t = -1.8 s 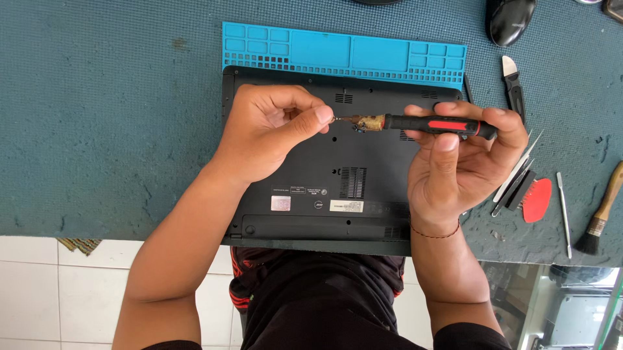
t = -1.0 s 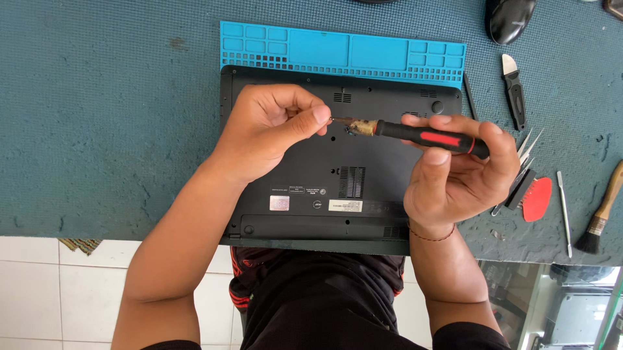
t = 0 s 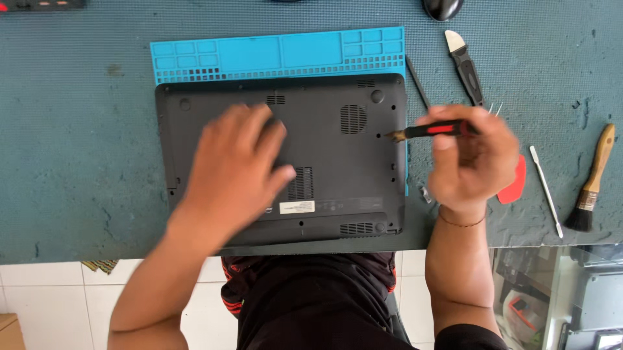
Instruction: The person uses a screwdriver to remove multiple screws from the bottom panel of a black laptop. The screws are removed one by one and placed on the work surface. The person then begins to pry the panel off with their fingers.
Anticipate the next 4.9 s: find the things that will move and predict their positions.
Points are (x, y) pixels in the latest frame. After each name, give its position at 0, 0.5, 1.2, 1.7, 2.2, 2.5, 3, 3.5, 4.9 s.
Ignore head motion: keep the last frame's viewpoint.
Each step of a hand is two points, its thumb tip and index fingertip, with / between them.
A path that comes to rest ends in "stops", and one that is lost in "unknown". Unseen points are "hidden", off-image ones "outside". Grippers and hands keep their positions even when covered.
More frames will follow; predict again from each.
black and red screwdriver: (431, 129) (413, 134) (389, 133) stops
left hand: (290, 171)/(276, 132) (386, 235)/(398, 195) (386, 228)/(395, 195) (385, 229)/(395, 194) (386, 228)/(395, 193) (385, 230)/(396, 195) stops
right hand: (448, 136)/(475, 112) (426, 141)/(442, 124) (404, 141)/(403, 129) (403, 139)/(402, 127) (392, 138)/(404, 129) (404, 138)/(406, 125) (399, 137)/(402, 131) (394, 136)/(402, 130) (390, 134)/(405, 127)

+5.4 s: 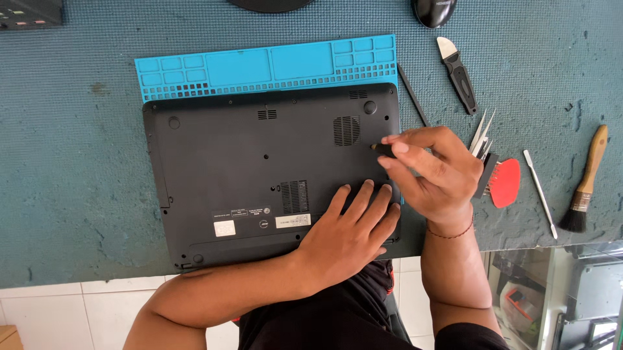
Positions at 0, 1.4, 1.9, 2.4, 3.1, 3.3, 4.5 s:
black and red screwdriver: (385, 149) (391, 144) (391, 144) (389, 148) (384, 150) (386, 149) (419, 184)
left hand: (382, 243)/(393, 206) (382, 244)/(393, 206) (382, 244)/(394, 205) (381, 244)/(394, 206) (385, 244)/(400, 206) (383, 244)/(400, 207) (376, 214)/(377, 208)
right hand: (383, 153)/(399, 147) (393, 156)/(405, 137) (403, 158)/(406, 136) (403, 152)/(403, 139) (389, 155)/(391, 150) (386, 151)/(398, 141) (415, 178)/(454, 146)

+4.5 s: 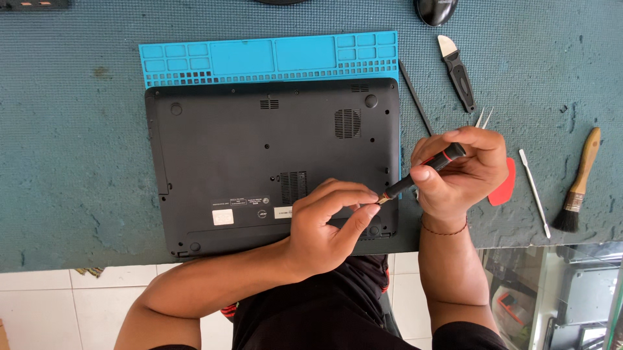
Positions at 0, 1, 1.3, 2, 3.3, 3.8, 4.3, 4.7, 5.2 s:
black and red screwdriver: (419, 175) (427, 184) (465, 171) (434, 165) (426, 108) (408, 105) (410, 105) stops
left hand: (376, 203)/(377, 197) (362, 219)/(365, 213) (370, 218)/(363, 220) (367, 205)/(352, 210) (381, 236)/(403, 203) (385, 227)/(403, 202) (383, 233)/(402, 203) stops
right hand: (414, 168)/(453, 138) (451, 177)/(459, 138) (511, 154)/(518, 124) (468, 158)/(487, 124) (429, 113)/(475, 85) (413, 111)/(425, 86) (405, 111)/(428, 80) (402, 110)/(433, 81) (408, 111)/(432, 80)

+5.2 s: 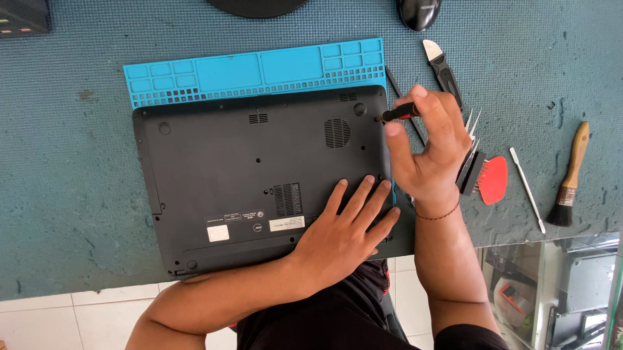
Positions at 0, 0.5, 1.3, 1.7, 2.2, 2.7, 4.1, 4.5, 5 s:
right hand: (395, 121)/(416, 91) (397, 123)/(414, 94) (396, 113)/(415, 99) (395, 115)/(409, 102) (406, 119)/(413, 97) (403, 119)/(411, 98) (408, 117)/(418, 90) stops

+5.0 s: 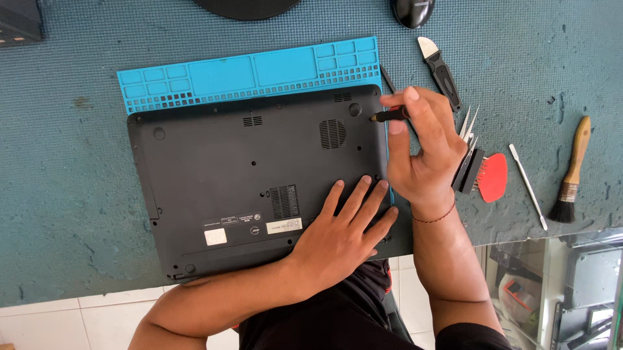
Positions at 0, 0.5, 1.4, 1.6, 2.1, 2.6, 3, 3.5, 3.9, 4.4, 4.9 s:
black and red screwdriver: (390, 115) (392, 112) (393, 113) (392, 113) (391, 114) (393, 115) (391, 115) (405, 124) (386, 135) (372, 147) (376, 145)
left hand: (376, 245)/(393, 208) (374, 245)/(393, 209) (376, 245)/(393, 209) (375, 244)/(392, 210) (377, 248)/(393, 211) (386, 259)/(396, 231) (388, 251)/(394, 232) (383, 255)/(394, 231) (386, 247)/(393, 232) stops
right hand: (403, 118)/(407, 93) (408, 114)/(414, 86) (405, 118)/(416, 91) (403, 117)/(416, 92) (407, 118)/(413, 93) (401, 119)/(413, 95) (397, 117)/(413, 96) (415, 129)/(450, 112) (396, 132)/(414, 111) (369, 146)/(383, 139) (376, 140)/(390, 132)

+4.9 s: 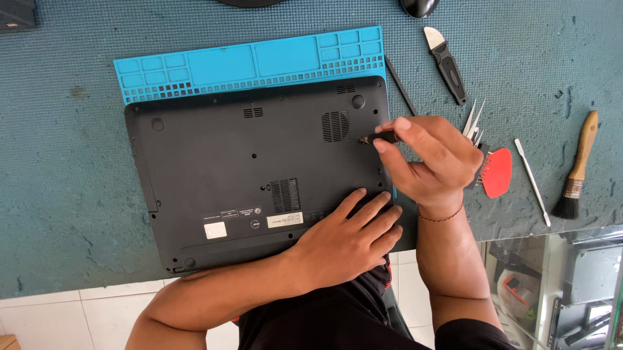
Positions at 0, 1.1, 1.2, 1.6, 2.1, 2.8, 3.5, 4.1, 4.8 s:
black and red screwdriver: (381, 137) (402, 178) (402, 182) (413, 174) (420, 174) (426, 182) (428, 182) (417, 193) (404, 201)
left hand: (391, 244)/(395, 227) (365, 216)/(364, 212) (365, 219)/(362, 215) (364, 216)/(357, 217) (371, 213)/(365, 213) (376, 211)/(374, 211) (387, 223)/(367, 199) (390, 214)/(374, 189) (389, 213)/(372, 189)
right hand: (381, 132)/(396, 123) (411, 176)/(430, 137) (411, 177)/(431, 138) (443, 165)/(468, 137) (447, 170)/(481, 145) (446, 179)/(481, 151) (442, 178)/(482, 146) (432, 199)/(454, 193) (414, 210)/(422, 198)

